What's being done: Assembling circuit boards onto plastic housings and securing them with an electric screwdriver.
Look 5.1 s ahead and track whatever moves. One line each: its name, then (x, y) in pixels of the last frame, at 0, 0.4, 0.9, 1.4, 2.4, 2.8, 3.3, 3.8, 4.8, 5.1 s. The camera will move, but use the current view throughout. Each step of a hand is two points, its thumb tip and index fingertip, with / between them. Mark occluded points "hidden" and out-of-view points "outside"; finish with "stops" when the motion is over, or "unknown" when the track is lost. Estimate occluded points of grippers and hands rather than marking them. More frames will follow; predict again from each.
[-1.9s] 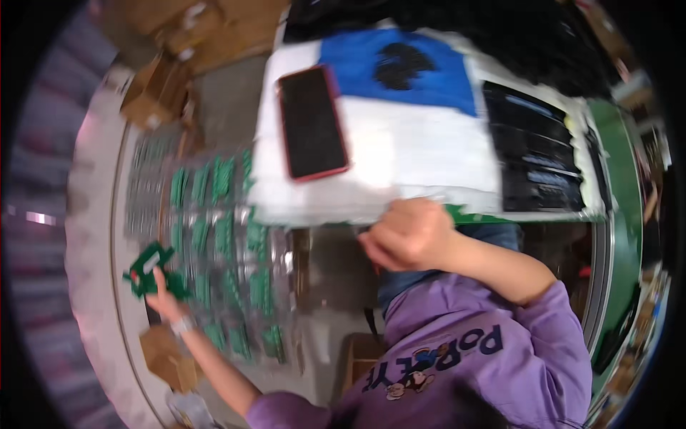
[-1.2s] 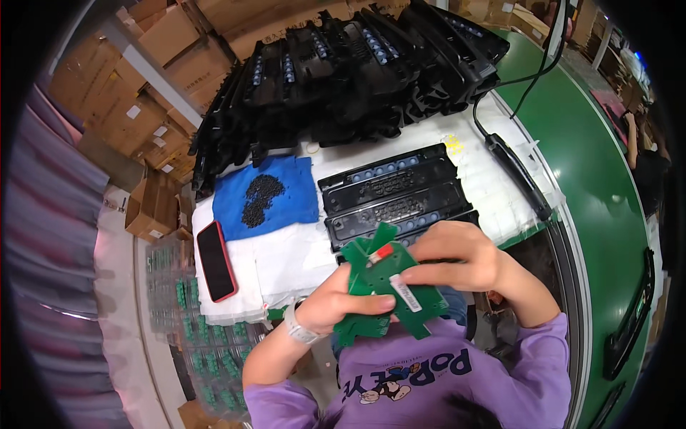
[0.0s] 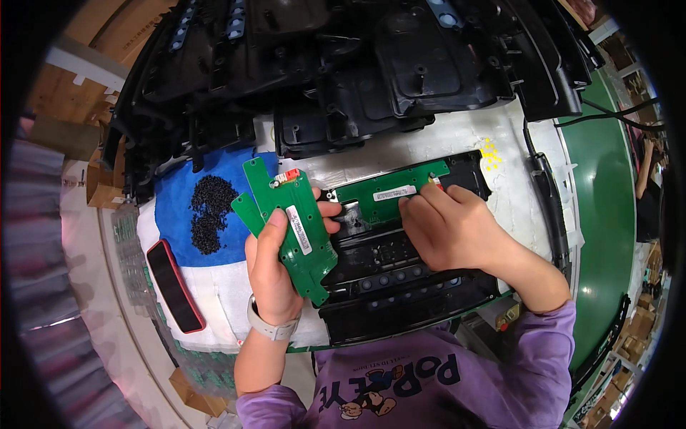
green circuit board with white label: (293, 228) (292, 226) (302, 230) (323, 248) (401, 266) (400, 261) (403, 264) stops
green circuit board with white label: (251, 214) (251, 212) (253, 216) (263, 242) (295, 256) (296, 255) (349, 297) (391, 343) (403, 304) (410, 304)
left hand: (274, 209)/(314, 191) (276, 207)/(312, 191) (278, 209)/(315, 188) (309, 240)/(326, 218) (244, 232)/(296, 201) (249, 228)/(300, 200) (329, 246)/(356, 227) (321, 248)/(360, 252) (291, 231)/(293, 224) (216, 226)/(196, 217)
right hand: (424, 219)/(419, 211) (424, 218)/(411, 200) (418, 212)/(406, 201) (404, 240)/(384, 219) (416, 251)/(415, 244) (425, 248)/(421, 229) (387, 288)/(375, 279) (439, 345)/(426, 341) (436, 320)/(436, 300) (476, 291)/(485, 279)

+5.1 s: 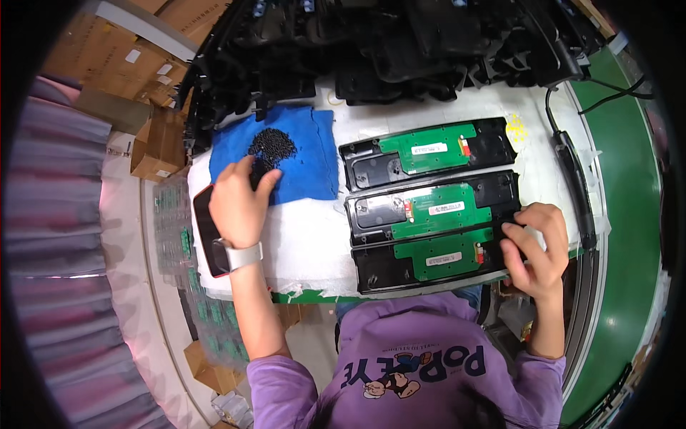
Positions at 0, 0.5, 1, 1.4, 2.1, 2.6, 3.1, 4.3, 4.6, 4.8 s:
black corded electric screwdriver: (576, 188) (575, 176) (601, 202) hidden (545, 88) (519, 94) (525, 102) (474, 79) (460, 71) (465, 76)
left hand: (269, 169)/(251, 159) (245, 159)/(248, 154) (272, 152)/(287, 149) (381, 129)/(399, 132) (420, 192)/(427, 180) (423, 195)/(425, 185) (421, 195)/(423, 183) (379, 148)/(380, 150) stops
right hand: (507, 246)/(514, 229) (575, 192)/(588, 171) (591, 209)/(597, 183) unknown

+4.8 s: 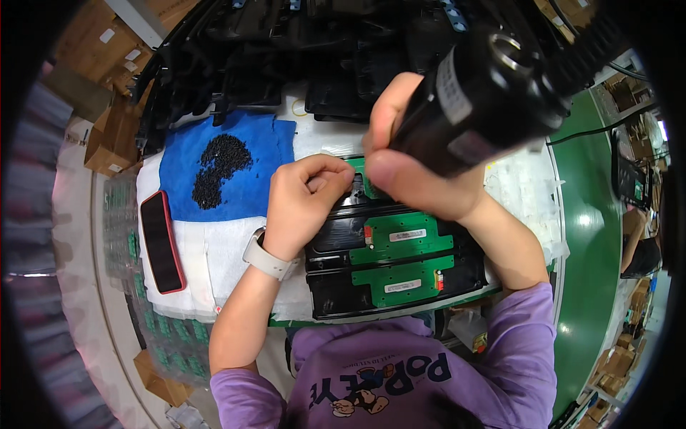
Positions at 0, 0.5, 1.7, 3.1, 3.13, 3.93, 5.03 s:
black corded electric screwdriver: (461, 113) (526, 134) (511, 123) (515, 112) (528, 113) (523, 122) (429, 82)
left hand: (347, 173)/(346, 174) (363, 187)/(368, 182) (365, 201)/(363, 193) (349, 177)/(352, 185) (354, 181)/(356, 189) (371, 200)/(375, 190) (328, 163)/(334, 159)
right hand: (370, 164)/(386, 133) (600, 123)/(532, 66) (546, 79)/(503, 52) (479, 108)/(451, 71) (523, 103)/(473, 62) (573, 81)/(539, 63) (355, 109)/(378, 83)

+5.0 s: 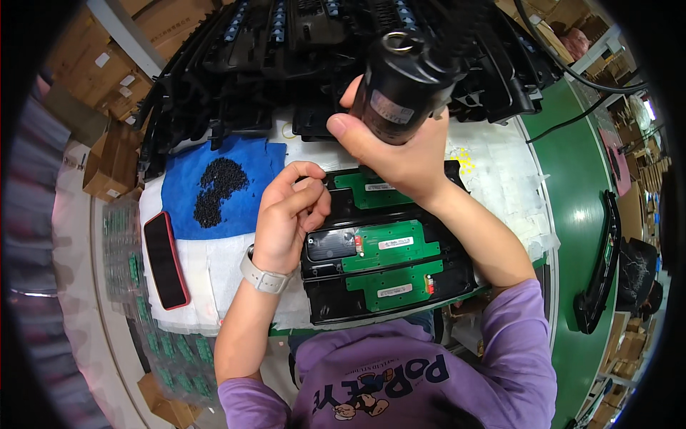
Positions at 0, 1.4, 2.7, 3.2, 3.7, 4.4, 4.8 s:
black corded electric screwdriver: (397, 99) (347, 74) (473, 110) (521, 123) (452, 87) (442, 82) (430, 73)
left hand: (317, 178)/(322, 174) (298, 169)/(308, 162) (349, 206)/(343, 195) (340, 204)/(344, 191) (304, 177)/(312, 165) (312, 176)/(318, 174) (323, 183)/(327, 192)
right hand: (334, 128)/(353, 104) (311, 111)/(338, 97) (483, 58)/(448, 48) (545, 90)/(498, 54) (404, 102)/(409, 91) (393, 96)/(403, 96) (387, 93)/(398, 97)

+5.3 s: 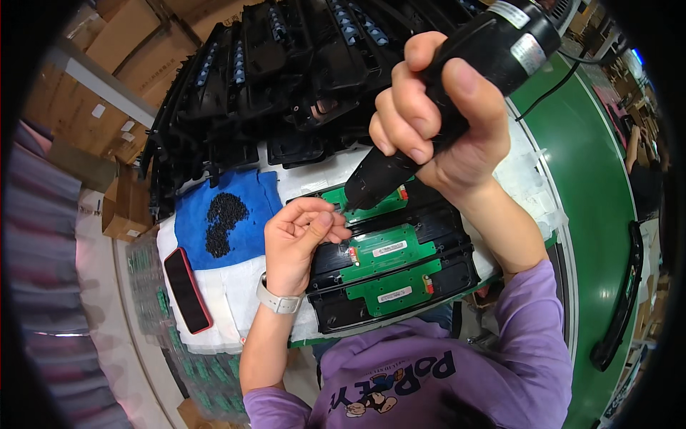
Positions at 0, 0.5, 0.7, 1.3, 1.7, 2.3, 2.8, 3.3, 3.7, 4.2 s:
black corded electric screwdriver: (448, 102) (431, 115) (435, 117) (401, 96) (393, 97) (438, 120) (443, 127) (408, 111) (389, 125) (391, 126)
left hand: (330, 216)/(330, 206) (344, 230)/(343, 221) (341, 233)/(342, 222) (291, 197)/(304, 192) (279, 198)/(293, 195) (334, 219)/(333, 220) (337, 221)/(336, 222) (301, 208)/(294, 197) (290, 198)/(298, 191) (299, 199)/(311, 198)
right hand: (468, 60)/(406, 52) (426, 72)/(383, 73) (438, 63)/(398, 66) (354, 120)/(361, 111) (350, 129)/(360, 130) (463, 66)/(422, 66) (476, 82)/(420, 78) (360, 135)/(355, 121) (340, 177)/(348, 153) (346, 190)/(347, 165)

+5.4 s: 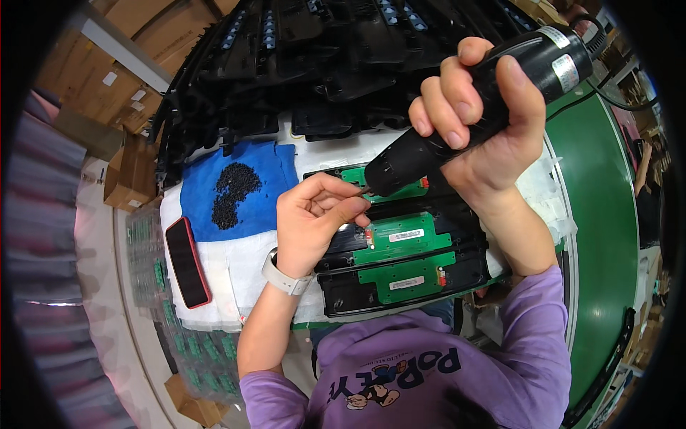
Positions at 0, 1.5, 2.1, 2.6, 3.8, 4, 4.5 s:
black corded electric screwdriver: (477, 109) (445, 87) (396, 76) (391, 88) (363, 85) (333, 87) (382, 80)
left hand: (359, 201)/(357, 191) (344, 195)/(337, 183) (319, 193)/(315, 183) (319, 197)/(317, 186) (304, 227)/(299, 224) (296, 220)/(290, 215) (312, 187)/(318, 178)
right hand: (514, 59)/(473, 56) (474, 28)/(433, 27) (417, 13)/(360, 20) (432, 30)/(355, 20) (311, 111)/(316, 97) (286, 121)/(303, 119) (325, 117)/(321, 96)

